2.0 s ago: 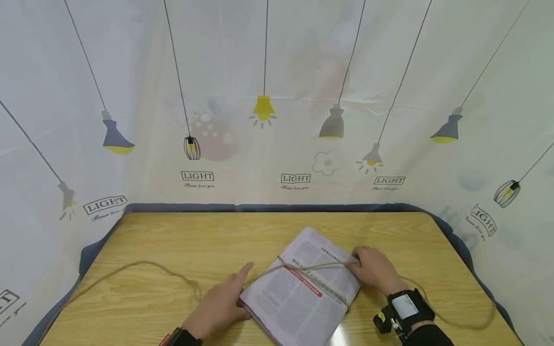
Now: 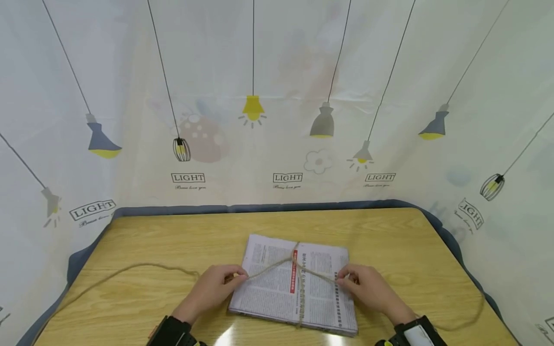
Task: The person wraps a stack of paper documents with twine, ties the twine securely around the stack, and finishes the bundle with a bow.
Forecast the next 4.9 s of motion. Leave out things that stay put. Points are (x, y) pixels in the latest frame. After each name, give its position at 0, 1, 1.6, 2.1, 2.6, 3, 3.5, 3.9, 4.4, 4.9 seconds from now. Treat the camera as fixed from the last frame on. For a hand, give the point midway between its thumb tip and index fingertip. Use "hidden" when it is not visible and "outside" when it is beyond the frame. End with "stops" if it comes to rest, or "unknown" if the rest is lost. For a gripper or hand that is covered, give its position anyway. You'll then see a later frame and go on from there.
length of brown twine: (293, 259) (296, 267) (295, 278) (295, 280) (296, 277) (296, 279) stops
left hand: (250, 273) (235, 263) (225, 266) (226, 272) (245, 272) (241, 274) (235, 274) (240, 272) stops

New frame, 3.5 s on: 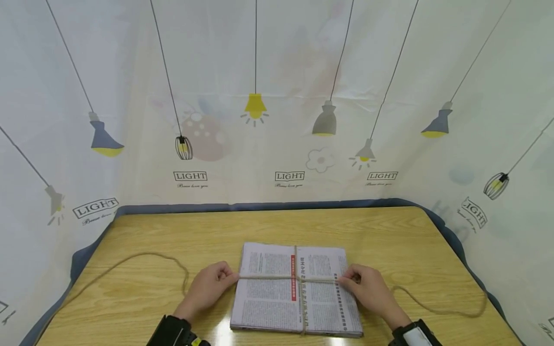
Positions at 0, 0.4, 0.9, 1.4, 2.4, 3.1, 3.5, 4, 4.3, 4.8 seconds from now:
stack of newspapers: (296, 288) (296, 288) (295, 291) (295, 291) (301, 292) (301, 293) (299, 274) (296, 255) (298, 253) (297, 261)
length of brown twine: (299, 279) (299, 279) (298, 281) (299, 281) (301, 287) (301, 286) (303, 269) (302, 249) (302, 248) (299, 261)
left hand: (237, 272) (242, 270) (242, 273) (242, 274) (246, 278) (246, 276) (243, 257) (237, 244) (235, 241) (236, 245)
right hand: (338, 275) (343, 274) (340, 276) (338, 275) (338, 274) (340, 273) (343, 259) (341, 242) (344, 240) (340, 248)

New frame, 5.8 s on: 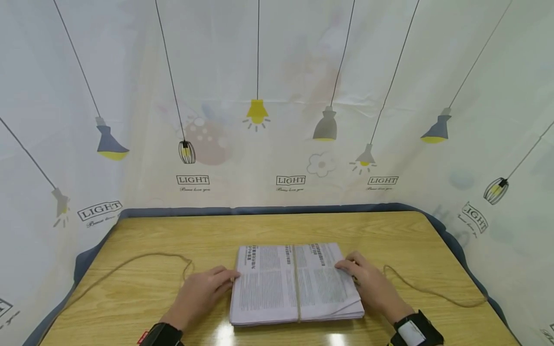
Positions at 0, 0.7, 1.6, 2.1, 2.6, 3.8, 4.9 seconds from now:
left hand: (240, 275) (241, 280) (240, 274) (232, 272) (218, 269) (195, 262) (239, 234)
right hand: (339, 266) (341, 272) (342, 272) (349, 273) (351, 273) (350, 269) (340, 257)

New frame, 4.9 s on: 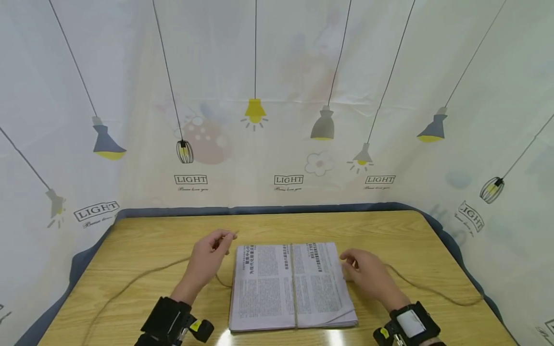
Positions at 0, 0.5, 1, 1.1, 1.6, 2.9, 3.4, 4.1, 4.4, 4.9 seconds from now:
length of brown twine: (293, 284) (293, 282) (293, 283) (293, 282) (293, 267) (294, 260) (293, 262) (294, 274) stops
left hand: (237, 234) (259, 241) (265, 245) (265, 245) (263, 248) (279, 261) (264, 263) (254, 266) stops
right hand: (338, 256) (298, 247) (266, 242) (265, 246) (303, 231) (385, 206) (403, 207) (400, 244) (399, 244) (394, 247)

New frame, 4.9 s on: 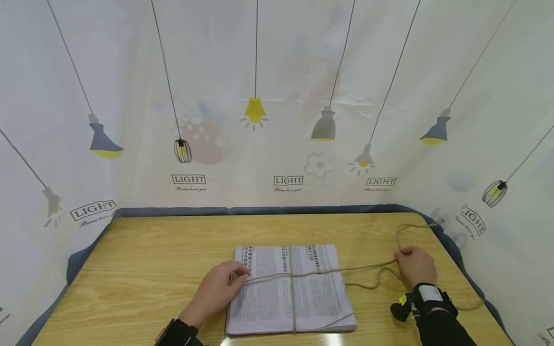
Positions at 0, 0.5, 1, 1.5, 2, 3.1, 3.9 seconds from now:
left hand: (251, 270) (250, 267) (248, 262) (247, 261) (247, 260) (244, 258) (249, 253)
right hand: (394, 251) (396, 251) (385, 267) (391, 269) (397, 262) (375, 234) (321, 236)

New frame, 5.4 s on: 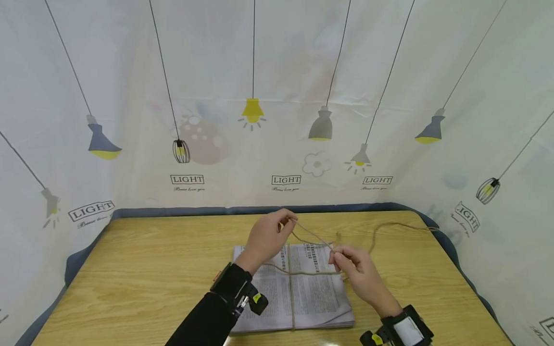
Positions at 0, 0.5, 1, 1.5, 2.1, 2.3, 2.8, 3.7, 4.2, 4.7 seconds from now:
left hand: (296, 219) (263, 214) (231, 223) (231, 221) (243, 233) (245, 234) (248, 236) (260, 245) (267, 249) (264, 244)
right hand: (331, 254) (337, 252) (341, 248) (330, 258) (316, 279) (315, 282) (293, 300) (293, 294) stops

